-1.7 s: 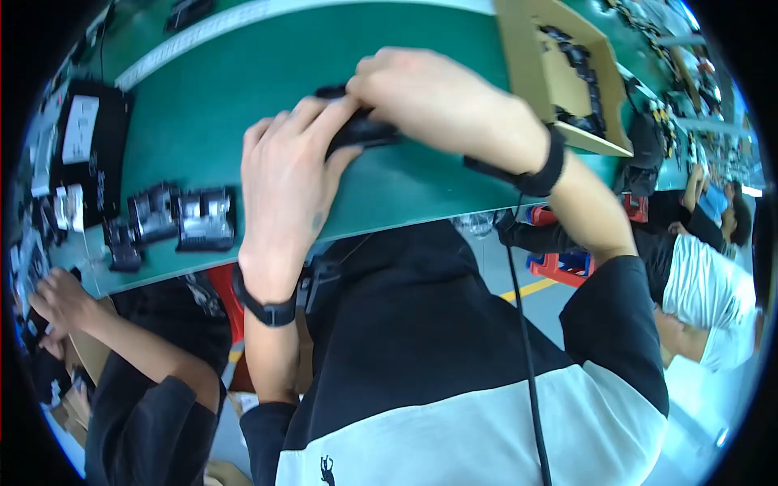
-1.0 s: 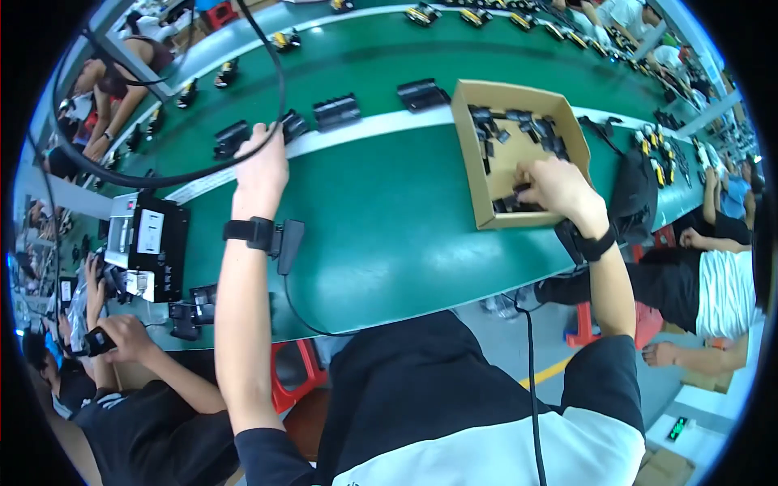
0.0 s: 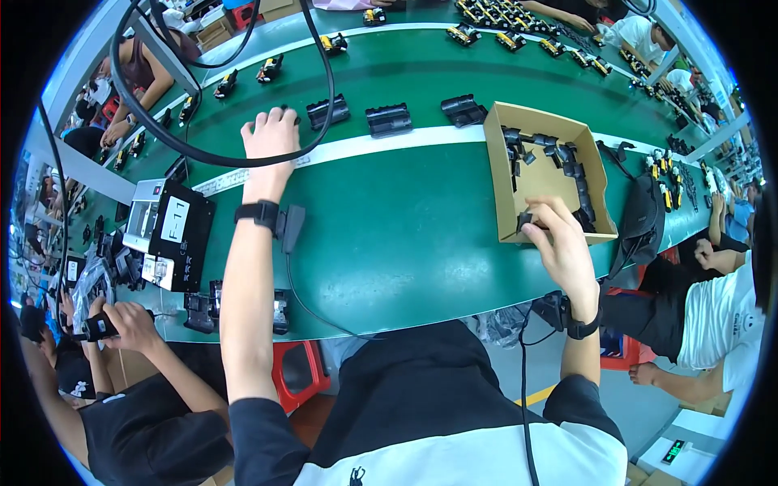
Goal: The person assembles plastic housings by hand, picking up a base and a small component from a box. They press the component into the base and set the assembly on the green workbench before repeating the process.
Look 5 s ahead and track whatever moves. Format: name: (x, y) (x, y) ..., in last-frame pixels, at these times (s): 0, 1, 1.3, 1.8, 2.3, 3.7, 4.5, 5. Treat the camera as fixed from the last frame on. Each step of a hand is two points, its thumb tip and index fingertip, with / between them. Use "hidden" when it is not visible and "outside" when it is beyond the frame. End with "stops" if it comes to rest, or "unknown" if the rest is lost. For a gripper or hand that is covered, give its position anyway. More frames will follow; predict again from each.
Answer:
black plastic housing base: (280, 120) (377, 240) (375, 250) (388, 249) (390, 256) (384, 265) (361, 131) (361, 131)
black plastic housing base: (275, 311) (275, 311) (275, 311) (275, 311) (275, 311) (275, 311) (259, 301) (308, 287)
small black plastic clip: (524, 221) (515, 217) (402, 249) (419, 235) (398, 248) hidden hidden hidden
left hand: (293, 125)/(292, 120) (385, 263)/(382, 251) (382, 275)/(372, 252) (386, 268)/(379, 249) (380, 262)/(382, 252) (389, 270)/(382, 248) (279, 311)/(271, 302) (360, 259)/(353, 239)
right hand: (528, 225)/(534, 220) (518, 224)/(525, 220) (421, 244)/(410, 234) (421, 238)/(416, 229) (409, 251)/(407, 244) (404, 242)/(400, 234) (533, 209)/(536, 202) (427, 254)/(432, 248)

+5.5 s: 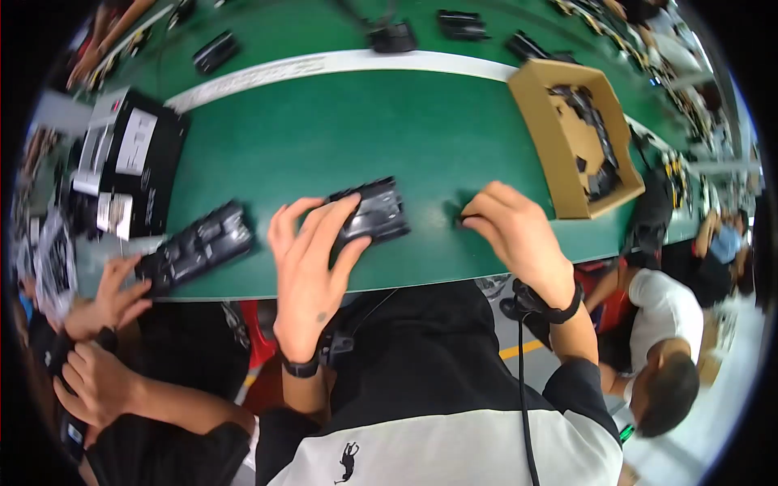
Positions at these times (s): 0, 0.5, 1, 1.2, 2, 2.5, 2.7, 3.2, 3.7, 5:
black plastic housing base: (368, 213) (367, 210) (368, 210) (371, 206) (358, 41) stops
black plastic housing base: (224, 233) (224, 233) (224, 233) (224, 233) (255, 219) (344, 211) (369, 213) (373, 217) (375, 214) (333, 41)
small black plastic clip: (461, 221) (376, 195) (375, 206) hidden hidden hidden hidden hidden hidden hidden
small black plastic clip: hidden hidden hidden hidden (565, 155) (452, 192) (435, 211) (389, 198) hidden hidden
left hand: (356, 244)/(346, 206) (376, 242)/(361, 205) (374, 241)/(362, 206) (375, 239)/(366, 205) (253, 250)/(237, 213) (346, 252)/(336, 231) (371, 245)/(360, 207) (376, 246)/(373, 207) (376, 239)/(381, 203) (279, 52)/(280, 39)
right hand: (462, 232)/(465, 219) (393, 208)/(391, 198) (387, 206)/(389, 197) (385, 201)/(384, 191) (569, 150)/(574, 136) (469, 192)/(473, 181) (446, 208)/(449, 198) (405, 207)/(407, 200) (401, 196)/(394, 191) (569, 178)/(575, 176)

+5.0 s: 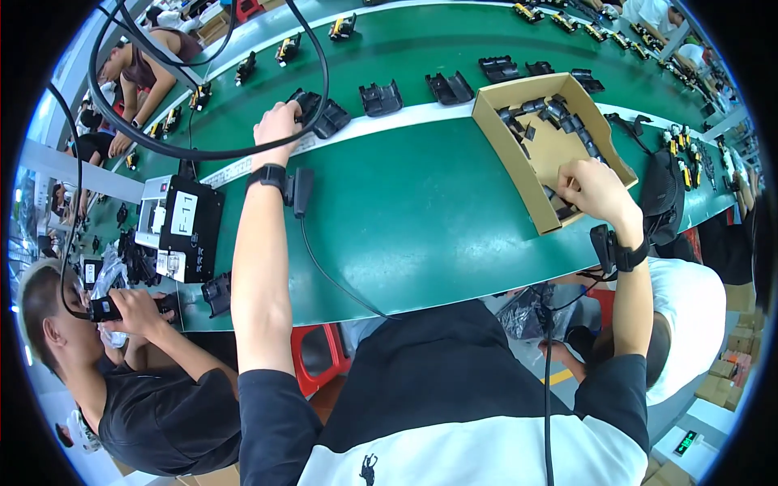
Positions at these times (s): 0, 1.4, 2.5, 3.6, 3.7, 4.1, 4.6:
black plastic housing base: (292, 107) (371, 255) (372, 247) (294, 130) stops
black plastic housing base: (249, 283) (249, 283) (249, 283) (284, 254) (295, 249) (371, 240) (391, 237)
small black plastic clip: hidden (427, 223) (396, 226) hidden hidden hidden hidden
small black plastic clip: hidden hidden hidden (583, 179) (580, 176) (589, 158) (467, 205)
left hand: (293, 124)/(293, 113) (367, 244)/(371, 240) (387, 234)/(386, 230) (279, 288)/(261, 269) (293, 283)/(273, 265) (358, 274)/(340, 249) (385, 267)/(370, 235)
right hand: (564, 190)/(569, 187) (433, 223)/(432, 213) (406, 228)/(402, 224) (582, 190)/(583, 171) (584, 191)/(582, 169) (588, 162)/(587, 149) (472, 200)/(469, 193)

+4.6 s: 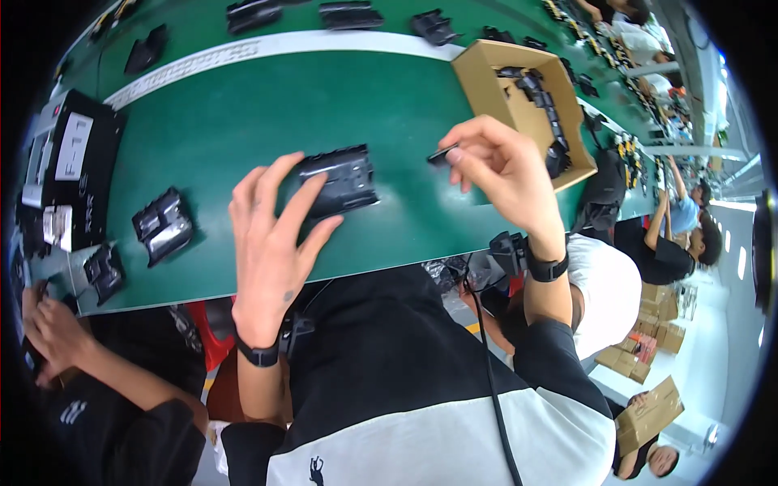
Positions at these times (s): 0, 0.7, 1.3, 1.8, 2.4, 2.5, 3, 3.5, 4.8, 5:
black plastic housing base: (337, 181) (335, 182) (344, 183) (354, 181) (337, 177) (311, 152) (189, 12) (288, 21) stops
black plastic housing base: hidden hidden hidden hidden hidden hidden hidden (190, 21) (341, 153) (331, 144)
small black plastic clip: (441, 156) (351, 167) (352, 176) (360, 176) hidden hidden hidden hidden hidden hidden
small black plastic clip: hidden hidden hidden hidden hidden hidden hidden hidden (393, 169) (381, 149)
left hand: (325, 219)/(313, 177) (334, 219)/(326, 178) (341, 217)/(332, 178) (345, 218)/(338, 182) (330, 206)/(333, 172) (313, 183)/(315, 148) (203, 52)/(201, 31) (188, 36)/(183, 33) (305, 172)/(305, 157) (303, 165)/(301, 152)
right hand: (450, 152)/(445, 143) (372, 172)/(370, 162) (367, 181)/(366, 169) (373, 183)/(371, 176) (387, 164)/(374, 147) (445, 141)/(434, 111) (509, 167)/(510, 150) (502, 165)/(503, 158) (407, 170)/(404, 161) (399, 146)/(397, 136)

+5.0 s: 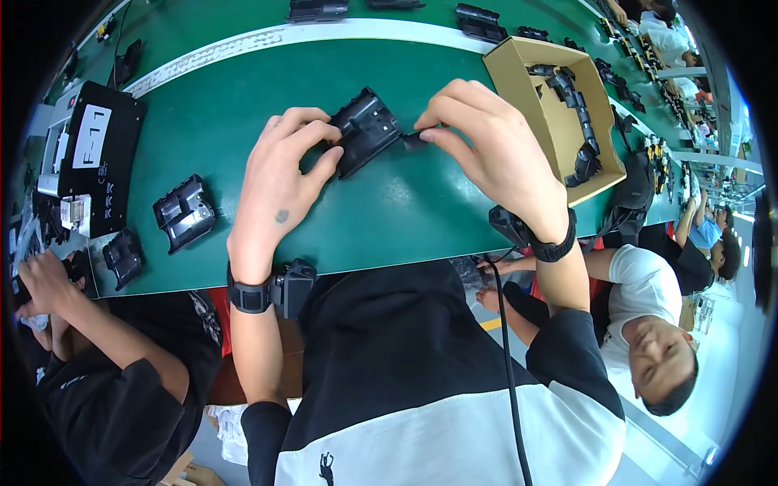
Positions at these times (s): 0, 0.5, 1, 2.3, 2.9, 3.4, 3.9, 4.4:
black plastic housing base: (362, 131) (369, 150) (370, 149) (393, 149) outside stops
black plastic housing base: (185, 213) (185, 213) (185, 213) (185, 213) (185, 213) (252, 176) (314, 179) (345, 177)
small black plastic clip: (413, 140) (383, 147) (387, 144) (386, 132) hidden hidden hidden hidden
small black plastic clip: hidden hidden hidden hidden hidden (555, 79) (436, 169) (358, 170)
left hand: (333, 152)/(331, 139) (344, 154)/(341, 144) (348, 151)/(344, 141) (374, 138)/(366, 132) (216, 159)/(202, 130) (261, 211)/(256, 195) (312, 215)/(305, 176) (355, 207)/(344, 167)
right hand: (432, 137)/(430, 127) (396, 145)/(400, 136) (395, 142)/(403, 131) (388, 135)/(393, 121) (553, 97)/(553, 87) (556, 89)/(558, 83) (440, 175)/(436, 163) (366, 174)/(368, 161)

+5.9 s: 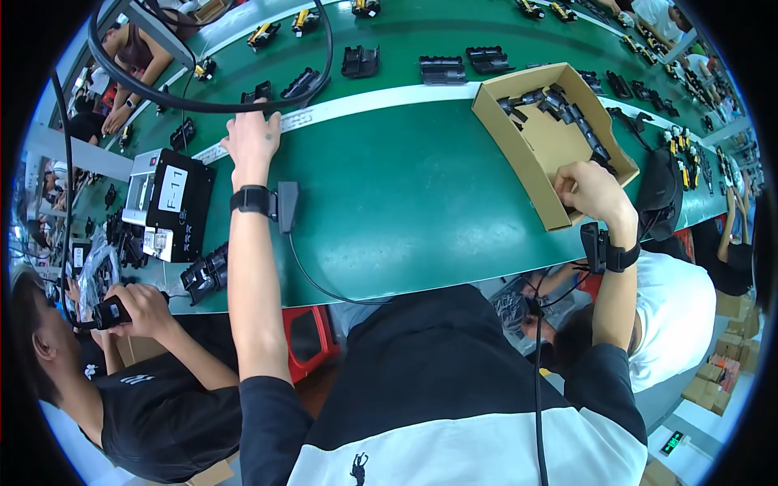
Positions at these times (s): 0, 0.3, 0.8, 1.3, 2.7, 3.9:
black plastic housing base: (257, 96) (256, 109) (348, 213) (372, 220) (377, 211) (317, 80)
black plastic housing base: (219, 265) (219, 265) (219, 265) (219, 265) (219, 265) (289, 229)
small black plastic clip: hidden (546, 170) (448, 206) (418, 197) hidden hidden
left hand: (270, 117)/(261, 98) (265, 125)/(255, 122) (360, 235)/(353, 219) (357, 224)/(357, 220) (363, 212)/(359, 208) (307, 253)/(294, 226)
right hand: (565, 200)/(562, 193) (559, 175)/(561, 168) (456, 198)/(452, 191) (427, 198)/(430, 191) (531, 137)/(529, 125) (533, 123)/(540, 112)

